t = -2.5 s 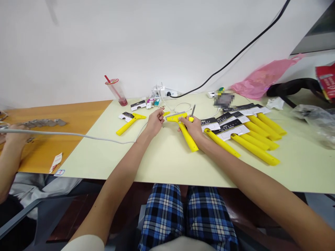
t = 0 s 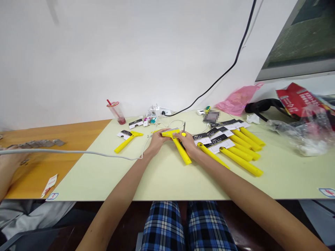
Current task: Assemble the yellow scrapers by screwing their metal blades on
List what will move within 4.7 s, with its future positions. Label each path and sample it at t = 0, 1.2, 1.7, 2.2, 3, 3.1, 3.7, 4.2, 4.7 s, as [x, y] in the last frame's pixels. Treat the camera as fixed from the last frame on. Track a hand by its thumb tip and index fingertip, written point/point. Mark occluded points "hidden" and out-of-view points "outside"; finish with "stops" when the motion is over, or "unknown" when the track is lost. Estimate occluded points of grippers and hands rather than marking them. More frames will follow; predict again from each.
green and yellow screwdriver: [184, 134] [185, 134] [184, 134] [184, 134] [184, 134] [185, 134] [185, 134] [186, 132] [191, 131]
left hand: [172, 139]/[171, 130] [168, 133]/[166, 131] [168, 135]/[168, 133] [171, 135]/[170, 132] [174, 137]/[171, 133] [174, 138]/[170, 131] [171, 130]/[169, 128] [170, 132]/[171, 125] [179, 137]/[181, 126]
right hand: [172, 133]/[180, 136] [172, 132]/[181, 135] [171, 133]/[181, 136] [171, 132]/[181, 136] [172, 132]/[181, 136] [173, 132]/[182, 136] [173, 133]/[182, 135] [175, 130]/[183, 134] [180, 127]/[187, 133]

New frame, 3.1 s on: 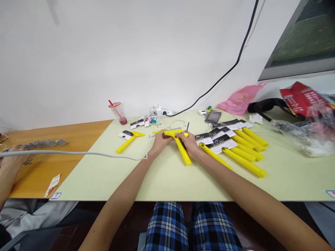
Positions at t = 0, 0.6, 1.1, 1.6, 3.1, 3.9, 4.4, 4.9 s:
yellow scraper: [178, 144] [180, 144] [180, 143] [183, 139] [173, 138] [172, 141] stops
green and yellow screwdriver: [186, 135] [187, 134] [188, 133] [192, 132] [186, 133] [193, 127] [191, 128] [190, 128]
left hand: [175, 138]/[172, 131] [172, 130]/[170, 129] [172, 132]/[172, 125] [181, 137]/[183, 126] [180, 141]/[174, 128] [174, 145]/[176, 131] [177, 142]/[177, 132] [177, 141]/[177, 132]
right hand: [174, 132]/[183, 136] [175, 133]/[183, 135] [177, 131]/[185, 135] [182, 127]/[188, 133] [177, 131]/[184, 134] [184, 126]/[190, 129] [182, 128]/[189, 131] [183, 128]/[189, 131]

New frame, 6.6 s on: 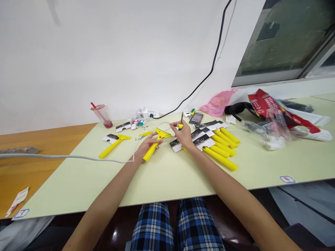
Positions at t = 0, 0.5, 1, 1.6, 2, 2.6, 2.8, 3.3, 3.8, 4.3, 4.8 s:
green and yellow screwdriver: [181, 126] [172, 131] [174, 130] [173, 131] stops
left hand: [160, 141]/[158, 132] [162, 143]/[161, 134] stops
right hand: [171, 125]/[178, 126] [163, 133]/[169, 133] [162, 131]/[171, 131] [161, 132]/[170, 132] [161, 132]/[170, 133] [161, 132]/[171, 133] [161, 132]/[171, 133] [161, 131]/[172, 132] [161, 132]/[171, 134] stops

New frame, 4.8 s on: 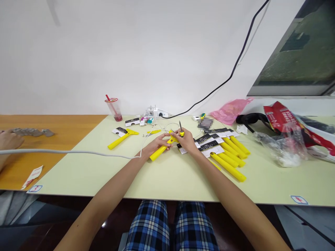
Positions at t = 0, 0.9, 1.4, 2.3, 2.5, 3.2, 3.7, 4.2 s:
yellow scraper: [165, 146] [164, 145] [164, 143] [159, 136] [160, 137] [162, 138] stops
green and yellow screwdriver: [182, 133] [182, 133] [183, 130] [208, 125] [208, 125] [203, 117] [180, 117] [176, 116]
left hand: [170, 145]/[171, 136] [170, 144]/[172, 135] [169, 143]/[170, 133] [160, 135]/[160, 126] [161, 136]/[161, 127] [162, 136]/[161, 130] [164, 137]/[161, 131] [165, 138]/[164, 131]
right hand: [171, 131]/[178, 135] [170, 133]/[180, 135] [172, 128]/[180, 132] [206, 127]/[206, 124] [205, 127]/[204, 125] [199, 119]/[199, 116] [178, 119]/[177, 117] [169, 117]/[175, 117]

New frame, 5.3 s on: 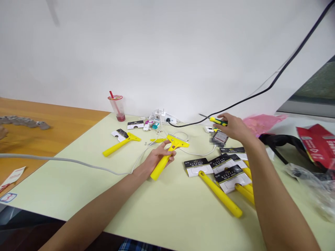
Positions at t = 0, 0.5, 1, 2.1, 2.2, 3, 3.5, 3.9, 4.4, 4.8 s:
yellow scraper: [169, 153] [162, 149] [156, 145] [166, 153] stops
green and yellow screwdriver: [217, 121] [226, 135] [227, 137] [227, 130] [225, 132] [224, 134] [225, 131] [211, 128] [195, 135] [191, 137]
left hand: [171, 155]/[170, 142] [162, 152]/[166, 135] [156, 148]/[160, 130] [170, 153]/[169, 143] [170, 153]/[169, 143] [170, 154]/[169, 144] [172, 155]/[171, 145] stops
right hand: [212, 123]/[216, 121] [219, 136]/[219, 139] [220, 138]/[217, 142] [219, 131]/[219, 136] [217, 132]/[219, 137] [217, 136]/[220, 141] [218, 134]/[222, 139] [207, 129]/[213, 134] [195, 137]/[197, 134] [190, 139]/[192, 136]

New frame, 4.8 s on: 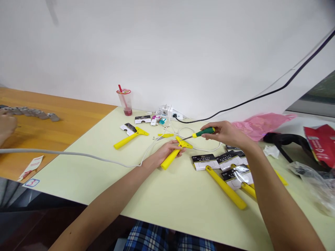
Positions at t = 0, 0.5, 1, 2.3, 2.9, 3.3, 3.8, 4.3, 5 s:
green and yellow screwdriver: [200, 133] [201, 133] [200, 132] [195, 132] [184, 125] [188, 126] stops
right hand: [201, 135]/[201, 132] [201, 134]/[201, 132] [200, 135]/[201, 132] [193, 127]/[197, 130] [179, 124]/[180, 121] [183, 125]/[181, 119] [181, 129]/[182, 123] [186, 127]/[187, 124] [185, 131]/[183, 124]

